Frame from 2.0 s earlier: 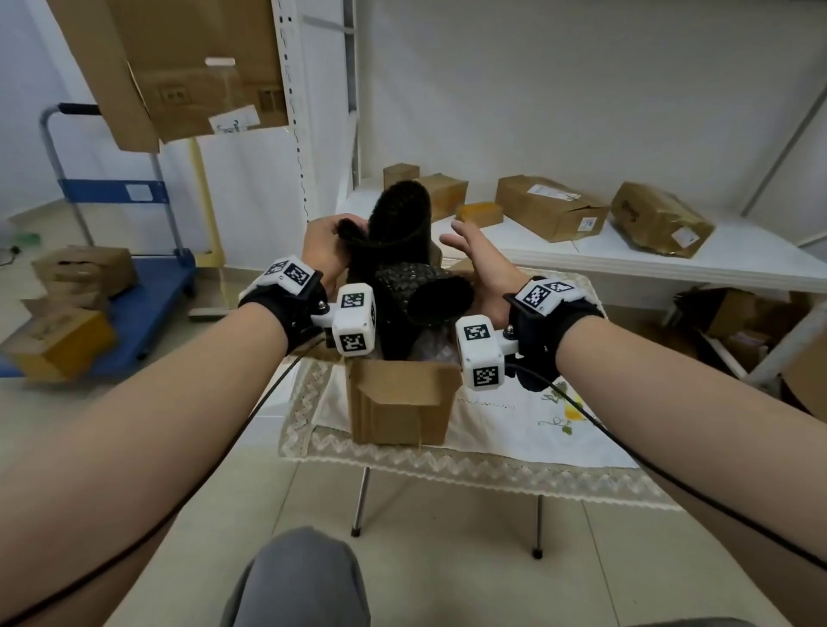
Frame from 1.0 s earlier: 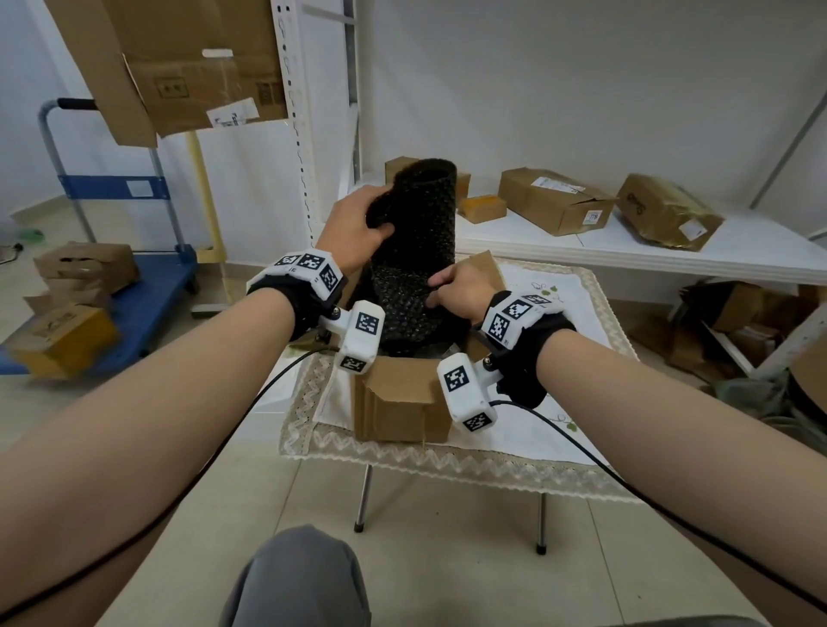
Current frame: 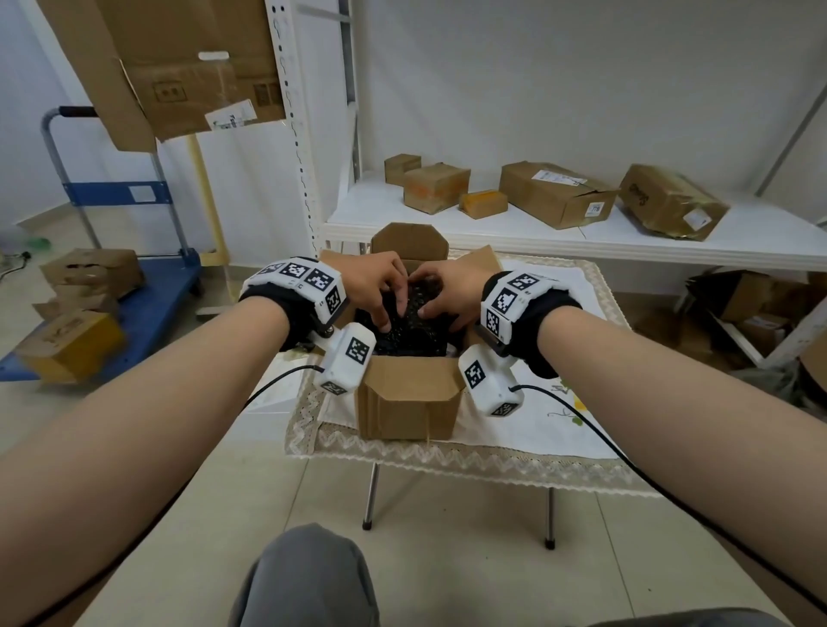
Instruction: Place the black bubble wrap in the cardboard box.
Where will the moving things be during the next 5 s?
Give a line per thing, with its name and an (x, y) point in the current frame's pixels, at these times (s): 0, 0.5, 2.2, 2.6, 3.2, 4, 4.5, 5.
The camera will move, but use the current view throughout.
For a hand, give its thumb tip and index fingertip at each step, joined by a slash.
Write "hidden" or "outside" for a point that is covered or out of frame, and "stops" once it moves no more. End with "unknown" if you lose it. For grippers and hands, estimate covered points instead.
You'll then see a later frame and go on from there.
black bubble wrap: (413, 323) (409, 327) (394, 330) (395, 330) (401, 323) (418, 309) (425, 305) (403, 324)
left hand: (388, 328)/(401, 308) (392, 345)/(402, 302) (377, 309)/(385, 303) (384, 304)/(390, 302) (364, 338)/(390, 306) (414, 350)/(413, 326) (402, 344)/(417, 316) (389, 352)/(411, 313)
right hand: (418, 314)/(412, 278) (415, 345)/(413, 295) (421, 330)/(406, 313) unknown

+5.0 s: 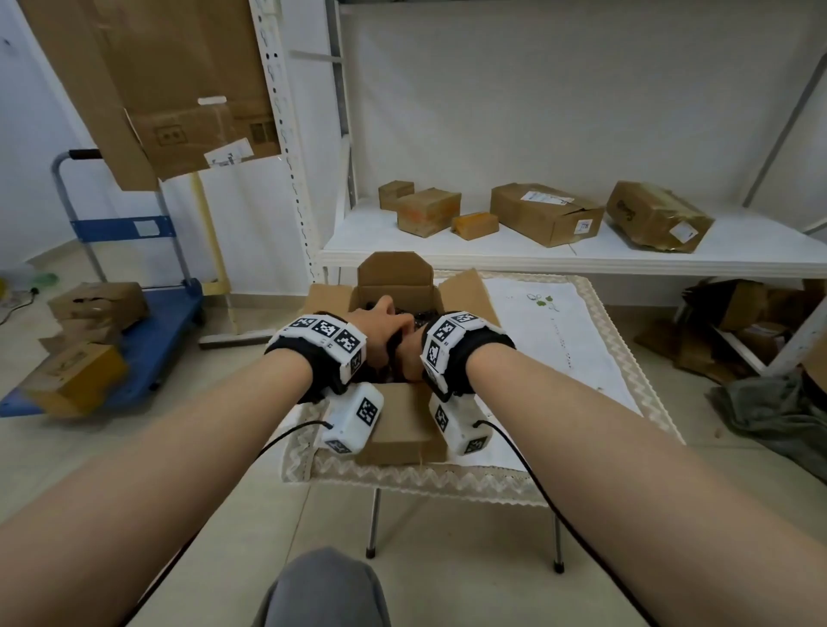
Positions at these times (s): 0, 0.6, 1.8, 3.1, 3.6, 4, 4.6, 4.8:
black bubble wrap: (394, 346) (389, 334) (397, 328) (404, 333) (401, 317) (401, 274) (403, 298) (402, 310)
left hand: (381, 375)/(403, 335) (379, 347)/(377, 301) (388, 291)/(397, 279) (382, 278)/(375, 273) (390, 292)/(404, 264) (387, 216)/(369, 199) (388, 278)/(397, 236) (387, 290)/(394, 245)
right hand: (399, 372)/(400, 355) (388, 353)/(403, 319) (409, 293)/(417, 292) (402, 296)/(406, 291) (433, 294)/(428, 274) (427, 252)/(429, 274) (429, 301)/(420, 248) (423, 313)/(415, 260)

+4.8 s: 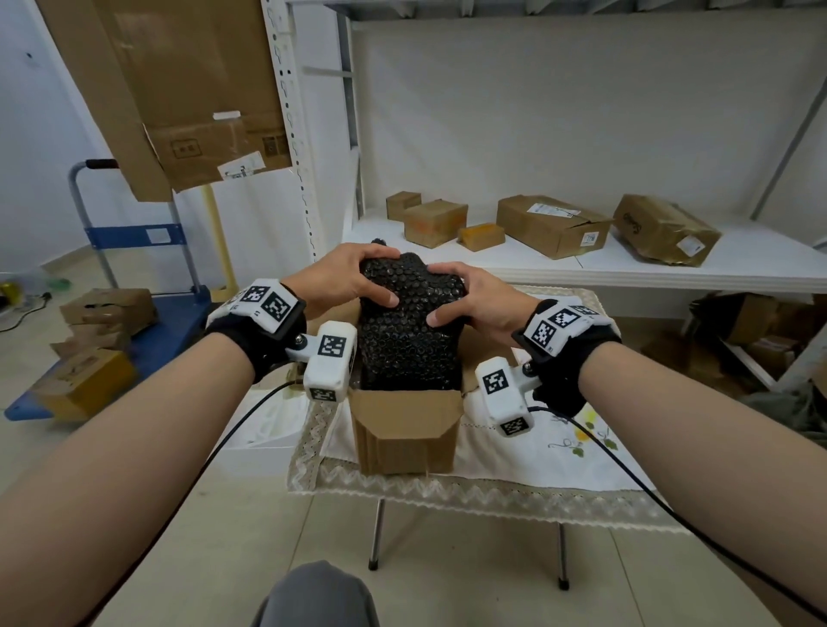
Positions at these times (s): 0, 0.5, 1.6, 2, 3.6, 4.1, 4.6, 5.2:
black bubble wrap: (410, 323) (404, 331) (397, 349) (387, 360) (399, 330) (392, 350) (394, 365) (378, 353)
left hand: (396, 303)/(403, 259) (394, 293)/(391, 294) (395, 345)/(402, 315) (371, 366)/(388, 345) (395, 348)/(408, 332) (391, 378)/(429, 330) (376, 372)/(421, 337) (374, 381)/(420, 326)
right hand: (430, 327)/(423, 274) (408, 305)/(432, 287) (407, 368)/(419, 321) (418, 379)/(415, 337) (382, 388)/(377, 380) (416, 378)/(407, 373) (406, 380)/(407, 373) (426, 303)/(406, 293)

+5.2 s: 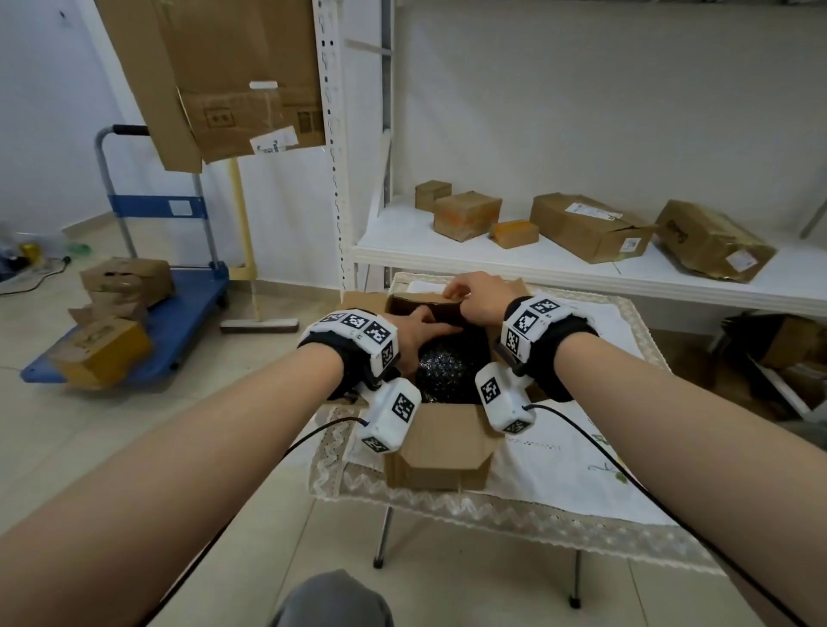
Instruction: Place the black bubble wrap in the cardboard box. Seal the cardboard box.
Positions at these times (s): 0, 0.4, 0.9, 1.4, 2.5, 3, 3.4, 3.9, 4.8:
brown cardboard box with flaps: (439, 416) (439, 414) (446, 418) (442, 417) (452, 410) (451, 407) (449, 399) (454, 398) (460, 398)
left hand: (405, 381)/(456, 326) (412, 389)/(434, 324) (436, 372)/(429, 349) (439, 298)/(418, 338) (448, 395)/(424, 354) (451, 388)/(423, 351) (422, 350)/(378, 309) (409, 290)/(412, 266) (452, 334)/(431, 358)
right hand: (467, 302)/(445, 289) (471, 318)/(447, 320) (426, 380)/(447, 370) (442, 433)/(422, 395) (524, 315)/(538, 295) (448, 350)/(445, 330) (448, 366)/(467, 338) (459, 358)/(472, 345) (470, 347)/(469, 389)

